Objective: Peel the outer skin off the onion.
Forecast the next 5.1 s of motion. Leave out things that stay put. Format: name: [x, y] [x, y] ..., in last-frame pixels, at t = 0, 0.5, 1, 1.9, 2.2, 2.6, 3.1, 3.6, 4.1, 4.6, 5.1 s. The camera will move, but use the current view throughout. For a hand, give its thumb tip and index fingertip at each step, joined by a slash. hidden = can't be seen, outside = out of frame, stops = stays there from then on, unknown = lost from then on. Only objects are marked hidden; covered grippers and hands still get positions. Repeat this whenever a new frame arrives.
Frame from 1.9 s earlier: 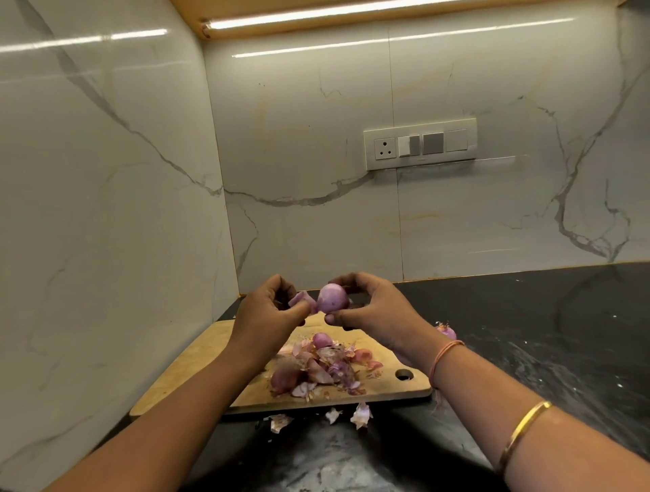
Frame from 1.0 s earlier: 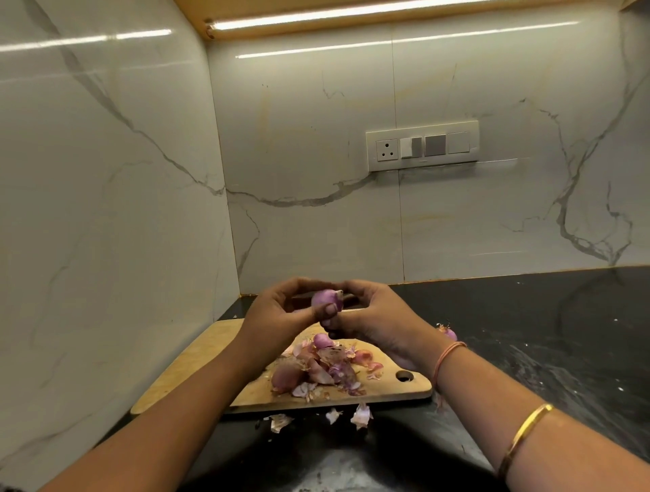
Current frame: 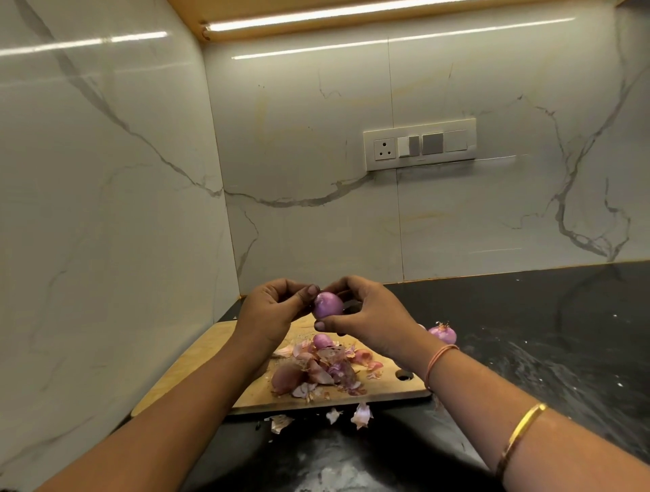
small shiny purple onion: [328, 305] [333, 301] [331, 303] [335, 299] [331, 301] [331, 301] [335, 295] [330, 306] [336, 294] [331, 299] [329, 302]
right hand: [311, 327]/[321, 297] [319, 322]/[323, 294] [314, 317]/[328, 295] [320, 316]/[325, 286] [316, 315]/[323, 295] [333, 292]/[325, 285] [319, 316]/[326, 283] [324, 307]/[318, 300] [326, 313]/[324, 287] [322, 318]/[326, 292] [328, 307]/[319, 297]

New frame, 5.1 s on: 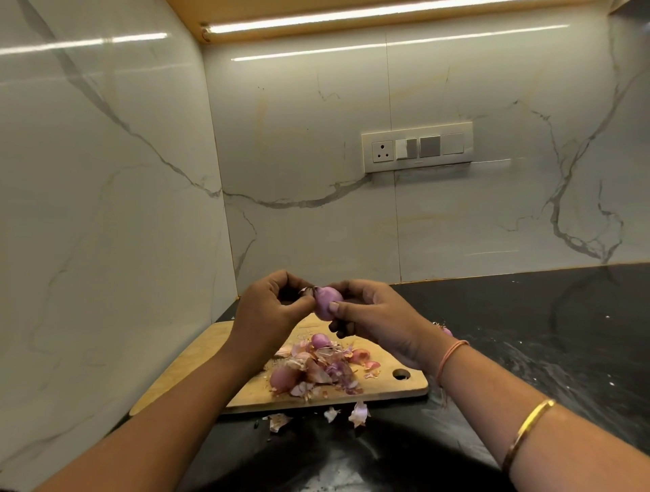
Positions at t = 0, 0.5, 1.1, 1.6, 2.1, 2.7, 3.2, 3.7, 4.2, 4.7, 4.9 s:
right hand: [326, 307]/[317, 298] [328, 305]/[324, 290] [328, 307]/[327, 293] [314, 321]/[333, 290] [323, 303]/[321, 292] [328, 307]/[326, 290] [322, 316]/[320, 295] [323, 311]/[331, 284] [315, 314]/[329, 282] [328, 301]/[318, 294] [328, 298]/[314, 303]

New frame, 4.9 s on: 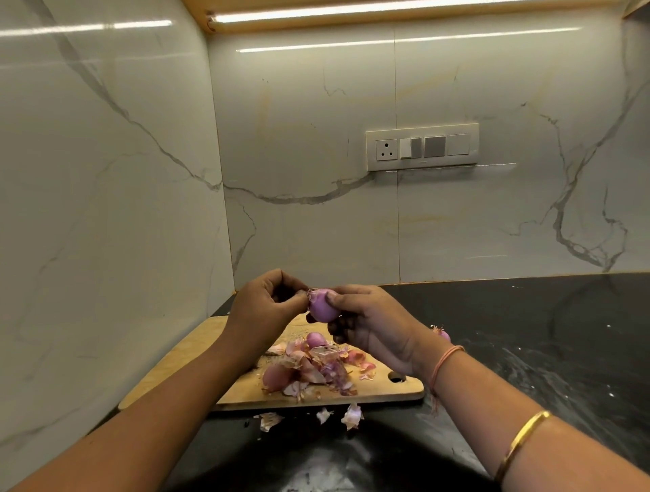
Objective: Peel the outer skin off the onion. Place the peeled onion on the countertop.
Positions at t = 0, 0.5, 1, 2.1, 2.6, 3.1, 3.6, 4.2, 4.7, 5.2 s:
small shiny purple onion: [324, 305] [331, 304] [330, 300] [333, 301] [332, 301] [347, 301] [351, 297] [365, 292] [380, 293] [447, 324]
left hand: [308, 292]/[310, 289] [319, 297]/[323, 293] [314, 292]/[321, 289] [322, 298]/[325, 290] [308, 294]/[311, 289] [300, 292]/[314, 290] [301, 295]/[319, 294] [332, 309]/[333, 295] [319, 306]/[320, 302] [313, 315]/[321, 305]
right hand: [325, 297]/[310, 301] [331, 297]/[316, 298] [333, 286]/[318, 287] [332, 294]/[321, 292] [338, 291]/[319, 292] [337, 289]/[334, 293] [325, 309]/[328, 289] [326, 299]/[345, 286] [365, 297]/[364, 285] [431, 321]/[440, 321]

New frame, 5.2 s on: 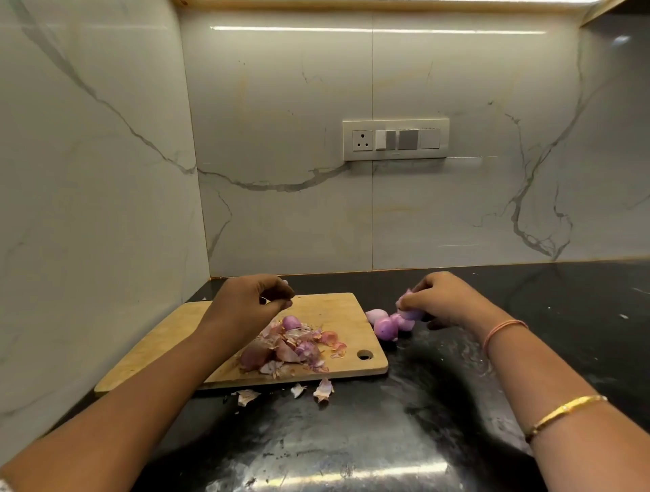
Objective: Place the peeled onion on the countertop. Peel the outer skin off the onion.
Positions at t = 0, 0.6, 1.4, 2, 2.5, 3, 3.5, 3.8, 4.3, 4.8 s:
small shiny purple onion: [410, 306] [415, 333] [408, 330] stops
onion with dark brownish skin: hidden hidden hidden [221, 335] [221, 335] [221, 335] [221, 335] [219, 339] [258, 280] [285, 275]
pile of onion peels: [291, 349] [291, 349] [291, 349] [291, 349] [291, 343] [294, 329] [287, 319] [278, 327] [282, 336] [282, 336]
left hand: [289, 299]/[296, 290] [288, 300]/[294, 292] [292, 292]/[297, 286] [238, 262]/[240, 256] [247, 268]/[249, 261] [249, 294]/[235, 293] [249, 294]/[229, 294] [244, 331]/[230, 317] [272, 291]/[258, 262] [278, 275]/[281, 261]
right hand: [397, 304]/[405, 304] [399, 339]/[404, 318] [348, 297]/[359, 288] [252, 303]/[254, 298] [277, 325]/[263, 322] [289, 347]/[292, 305] [295, 311]/[286, 290] [272, 331]/[265, 292] [275, 284]/[267, 258] [295, 266]/[286, 259]

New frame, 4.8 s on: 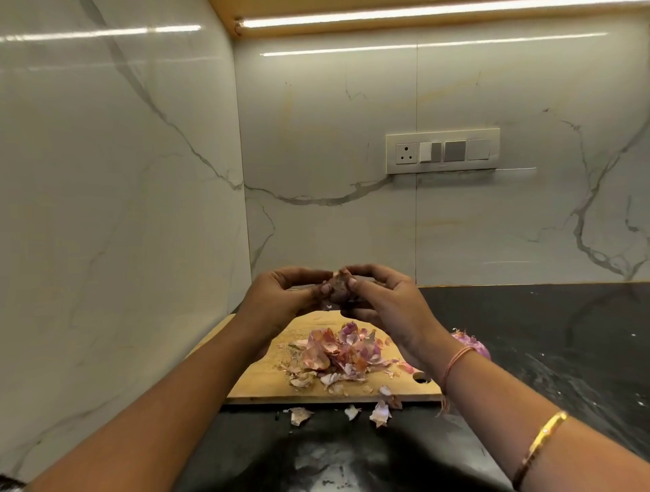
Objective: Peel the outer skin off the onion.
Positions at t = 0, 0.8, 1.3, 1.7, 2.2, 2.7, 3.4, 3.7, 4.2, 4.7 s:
onion with dark brownish skin: [338, 289] [338, 305] [346, 300] [342, 303] [345, 305] [336, 290] [325, 294] [328, 299] [331, 297] [335, 304]
left hand: [331, 288]/[334, 274] [296, 271]/[301, 265] [331, 288]/[332, 280] [329, 287]/[334, 288] [317, 281]/[326, 285] [323, 286]/[329, 277] [311, 280]/[312, 278] [317, 284]/[320, 280] [315, 276]/[320, 274] [318, 285]/[324, 285]
right hand: [348, 280]/[339, 272] [328, 318]/[329, 286] [330, 321]/[335, 283] [325, 322]/[326, 290] [329, 315]/[325, 292] [322, 300]/[327, 282] [343, 282]/[333, 283] [318, 300]/[326, 284] [338, 292]/[334, 286] [321, 320]/[328, 289]

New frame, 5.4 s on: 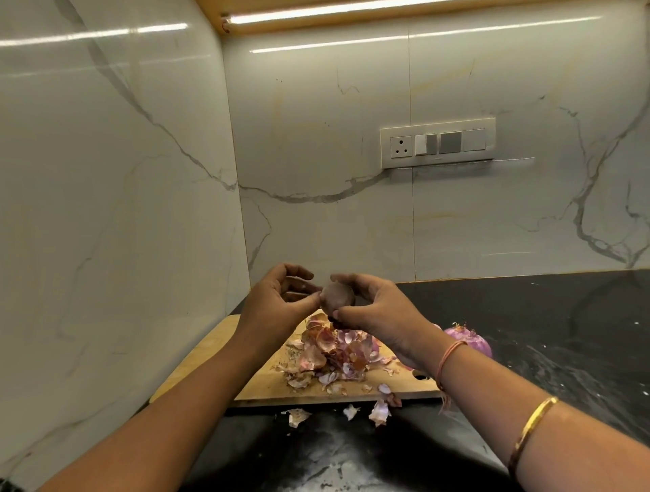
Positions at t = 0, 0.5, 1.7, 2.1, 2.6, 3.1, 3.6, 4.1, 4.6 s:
left hand: [325, 293]/[314, 272] [334, 305]/[319, 282] [334, 299]/[332, 281] [320, 292]/[326, 287] [305, 295]/[313, 281] [329, 300]/[331, 276] [313, 286]/[323, 278] [327, 299]/[326, 269] [303, 292]/[314, 290]

